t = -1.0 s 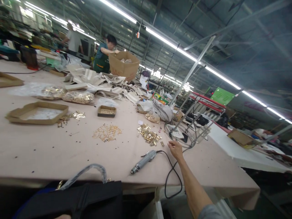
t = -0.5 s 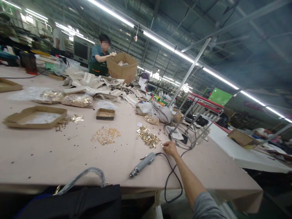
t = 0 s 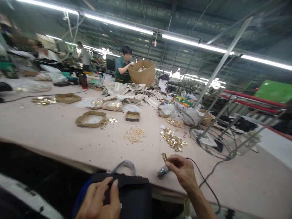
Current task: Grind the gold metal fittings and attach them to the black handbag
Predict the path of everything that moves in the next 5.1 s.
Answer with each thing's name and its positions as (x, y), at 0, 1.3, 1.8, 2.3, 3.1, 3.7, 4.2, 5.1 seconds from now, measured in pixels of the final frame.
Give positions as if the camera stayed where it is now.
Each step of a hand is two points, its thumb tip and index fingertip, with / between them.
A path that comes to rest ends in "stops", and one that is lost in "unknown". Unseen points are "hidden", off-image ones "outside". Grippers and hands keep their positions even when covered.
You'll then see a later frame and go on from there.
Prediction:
black handbag: hidden (109, 215) (118, 218) stops
gold clasp plate: (165, 158) (125, 206) (159, 171) (136, 207) (139, 195) (124, 201) (119, 204) (119, 202)
right hand: (167, 163)/(168, 161) (125, 206)/(122, 211) (163, 165)/(160, 168) (142, 209)/(139, 196) (145, 199)/(144, 192) (125, 208)/(128, 214) (119, 211)/outside (116, 210)/(126, 210)

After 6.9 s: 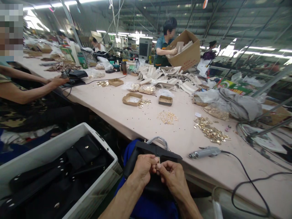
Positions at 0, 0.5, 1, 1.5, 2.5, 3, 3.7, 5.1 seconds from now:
gold clasp plate: (158, 161) (158, 162) (155, 161) (158, 148) (157, 150) (157, 150) (159, 151) (162, 152)
left hand: (160, 161)/(158, 162) (160, 160)/(156, 162) (159, 158)/(153, 162) (156, 152)/(156, 147) (156, 150)/(159, 151) (155, 152)/(158, 155) (156, 153)/(161, 160) (161, 157)/(164, 153)
right hand: (158, 163)/(158, 173) (157, 164)/(161, 169) (160, 170)/(154, 167) (158, 149)/(160, 153) (161, 153)/(159, 154) (161, 154)/(160, 156) (163, 153)/(163, 156) (165, 151)/(165, 150)

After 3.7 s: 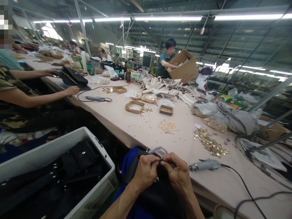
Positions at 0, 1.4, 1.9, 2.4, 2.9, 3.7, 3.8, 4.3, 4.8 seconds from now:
black handbag: (156, 186) (159, 188) (160, 188) (160, 191) (160, 194) (159, 195) (159, 194) (159, 193) (156, 182)
gold clasp plate: (161, 160) (164, 161) (164, 161) (163, 163) (162, 166) (162, 166) (162, 166) (163, 166) (169, 169)
left hand: (157, 162)/(162, 169) (162, 167)/(166, 163) (162, 167)/(164, 165) (160, 169)/(161, 163) (161, 171)/(163, 167) (160, 169)/(161, 167) (160, 171)/(161, 168) (165, 172)/(164, 167) (170, 170)/(172, 177)
right hand: (165, 162)/(165, 165) (167, 161)/(166, 159) (166, 159)/(166, 160) (166, 168)/(164, 166) (164, 170)/(162, 168) (164, 166)/(161, 168) (164, 165)/(162, 168) (166, 164)/(166, 168) (171, 163)/(170, 171)

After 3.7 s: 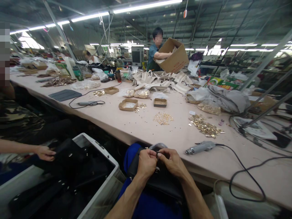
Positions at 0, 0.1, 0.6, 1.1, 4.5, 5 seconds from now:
black handbag: (158, 181) (158, 180) (157, 179) (152, 170) hidden hidden
bunch of gold slotted plates: (141, 106) (141, 106) (141, 106) (141, 106) (129, 114) (135, 119)
left hand: (156, 158)/(157, 157) (156, 160)/(158, 157) (161, 160)/(160, 156) (163, 157)/(166, 163) unknown
right hand: (159, 155)/(157, 157) (159, 154)/(158, 157) (161, 153)/(161, 157) (163, 151)/(163, 158) (131, 117)/(133, 115) (147, 122)/(145, 121)

